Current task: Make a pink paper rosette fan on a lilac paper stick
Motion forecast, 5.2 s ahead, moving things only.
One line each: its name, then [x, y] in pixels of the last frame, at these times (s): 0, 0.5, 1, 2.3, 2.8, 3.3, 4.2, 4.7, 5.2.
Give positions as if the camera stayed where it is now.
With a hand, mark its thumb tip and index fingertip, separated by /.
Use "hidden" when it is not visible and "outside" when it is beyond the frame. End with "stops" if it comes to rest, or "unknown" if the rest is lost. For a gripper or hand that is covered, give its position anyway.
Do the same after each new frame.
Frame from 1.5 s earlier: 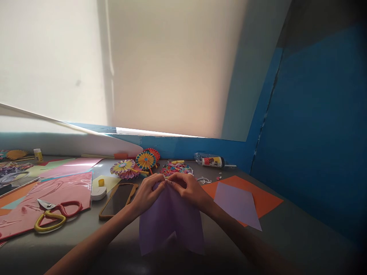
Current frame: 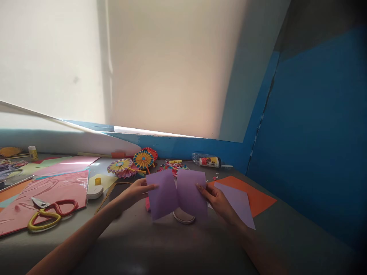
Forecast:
lilac paper strip: [162, 194] [165, 191] [160, 182] [169, 199] [171, 203] [173, 207] [176, 226] [178, 228] [181, 228]
lilac paper strip: [192, 194] [195, 194] [205, 192] [207, 202] stops
left hand: [158, 186]/[162, 183] [155, 177]/[155, 183] [150, 172]/[148, 180] [165, 190]/[166, 199] unknown
right hand: [199, 185]/[192, 183] [208, 181]/[201, 184] [216, 179]/[209, 182] [176, 190]/[170, 195] unknown

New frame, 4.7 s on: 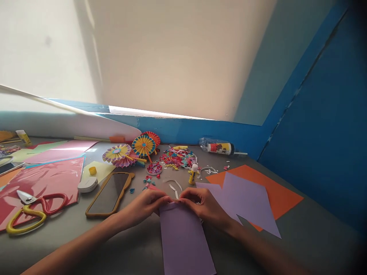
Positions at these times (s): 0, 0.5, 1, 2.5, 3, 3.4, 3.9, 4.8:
lilac paper strip: [183, 241] [187, 240] [182, 240] [178, 231] [177, 225] [176, 229] [174, 221] [175, 221]
left hand: [173, 202]/[174, 210] [175, 209]/[180, 209] [175, 210]/[179, 207] [173, 202]/[179, 202] [172, 206]/[176, 197] [173, 205]/[178, 204] [172, 199]/[176, 198] [174, 205]/[178, 203]
right hand: [180, 199]/[179, 204] [183, 199]/[182, 204] [183, 204]/[177, 204] [184, 201]/[177, 200] [183, 200]/[176, 199] [181, 202]/[176, 204] [185, 200]/[176, 197] [182, 199]/[176, 201]

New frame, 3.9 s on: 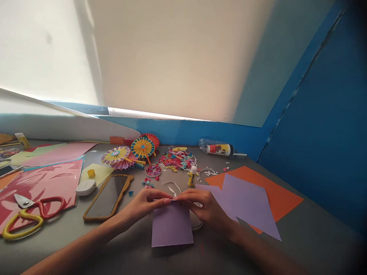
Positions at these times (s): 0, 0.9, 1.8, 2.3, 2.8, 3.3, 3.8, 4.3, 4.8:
lilac paper strip: [172, 225] [174, 225] [172, 220] [172, 214] [173, 214] [174, 210] [173, 209] [172, 229] [174, 229]
thin white tape roll: [193, 220] [193, 220] [193, 220] [193, 220] [193, 220] [193, 220] [193, 220] [192, 217] [195, 192]
left hand: [170, 202]/[174, 201] [172, 208]/[177, 205] [172, 206]/[174, 209] [170, 209]/[174, 200] [171, 205]/[175, 208] [171, 205]/[175, 201] [173, 204]/[177, 208] [172, 222]/[169, 210] [174, 228]/[172, 213]
right hand: [183, 203]/[174, 200] [180, 201]/[174, 203] [180, 206]/[174, 202] [182, 205]/[174, 203] [181, 205]/[173, 203] [181, 202]/[177, 203] [185, 202]/[178, 205] [183, 209]/[181, 204] [206, 201]/[204, 207]

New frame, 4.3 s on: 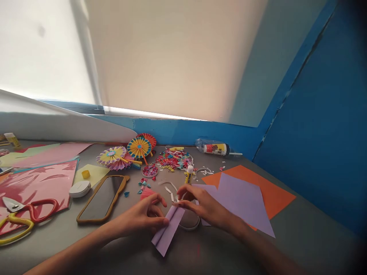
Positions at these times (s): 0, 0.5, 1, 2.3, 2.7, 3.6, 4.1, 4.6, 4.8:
lilac paper strip: [169, 230] [170, 230] [169, 235] [166, 253] [166, 246] [162, 252] [159, 256] stops
thin white tape roll: [188, 217] [191, 192] [212, 199] stops
yellow glue stick: [189, 175] [189, 175] [189, 175] [172, 221] [177, 202] [159, 241] [164, 224] [167, 223] [165, 226]
left hand: [168, 222]/[165, 210] [170, 228]/[168, 213] [172, 230]/[175, 218] outside/[177, 248] outside/[179, 228] outside/[174, 241] outside/[172, 244] outside/[176, 236] outside/[173, 203]
right hand: [179, 209]/[177, 204] [202, 201]/[200, 206] [209, 184]/[185, 173] [168, 230]/[176, 236] [173, 214]/[183, 218] [158, 250]/[168, 251] [159, 242]/[166, 243] [162, 236]/[167, 239] [162, 239]/[168, 242]

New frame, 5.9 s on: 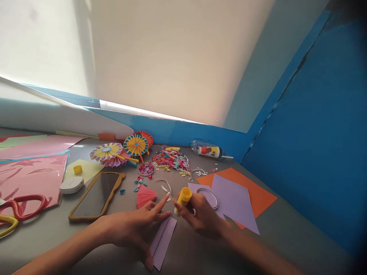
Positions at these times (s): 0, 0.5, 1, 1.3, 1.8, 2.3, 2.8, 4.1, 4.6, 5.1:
lilac paper strip: [163, 242] [163, 243] [162, 242] [161, 238] [164, 229] [163, 232] [164, 228] [167, 219] [170, 217] [169, 214]
yellow glue stick: [183, 199] [205, 167] [184, 180] stops
left hand: outside/[169, 200] outside/[168, 200] [143, 273]/[169, 202] outside/[168, 198] [160, 244]/[171, 209] [165, 221]/[169, 225] [163, 231]/[168, 224] [168, 224]/[170, 219] [170, 220]/[172, 217] [167, 225]/[179, 213]
right hand: [177, 205]/[184, 212] [199, 173]/[192, 166] [182, 186]/[179, 187] [179, 200]/[182, 195] [167, 214]/[168, 216] [171, 217]/[168, 221] [174, 224]/[167, 224] [176, 220]/[170, 217] [177, 219]/[173, 214] [182, 207]/[177, 208]

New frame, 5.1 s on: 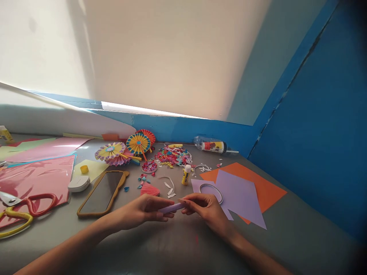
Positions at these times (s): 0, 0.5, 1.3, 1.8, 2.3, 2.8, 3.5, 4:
lilac paper strip: [171, 209] [175, 209] [167, 195] [171, 197] [175, 197] [172, 201] [167, 193] [166, 191]
lilac paper strip: [211, 195] [211, 195] [211, 195] [207, 202] [208, 211] [171, 240] [160, 222] [161, 222]
thin white tape roll: [211, 194] [211, 194] [210, 198] [228, 199] stops
left hand: [169, 218]/[180, 207] [171, 217]/[176, 217] [167, 197]/[168, 212] [169, 205]/[172, 208] [171, 203]/[170, 205] [169, 209]/[165, 200] [166, 195]/[168, 198] [165, 191]/[166, 195]
right hand: [184, 201]/[180, 202] [180, 205]/[178, 206] [217, 191]/[203, 188] [208, 190]/[202, 178] [206, 197]/[205, 188] [178, 211]/[171, 194] [174, 190]/[170, 193] [175, 190]/[169, 187]

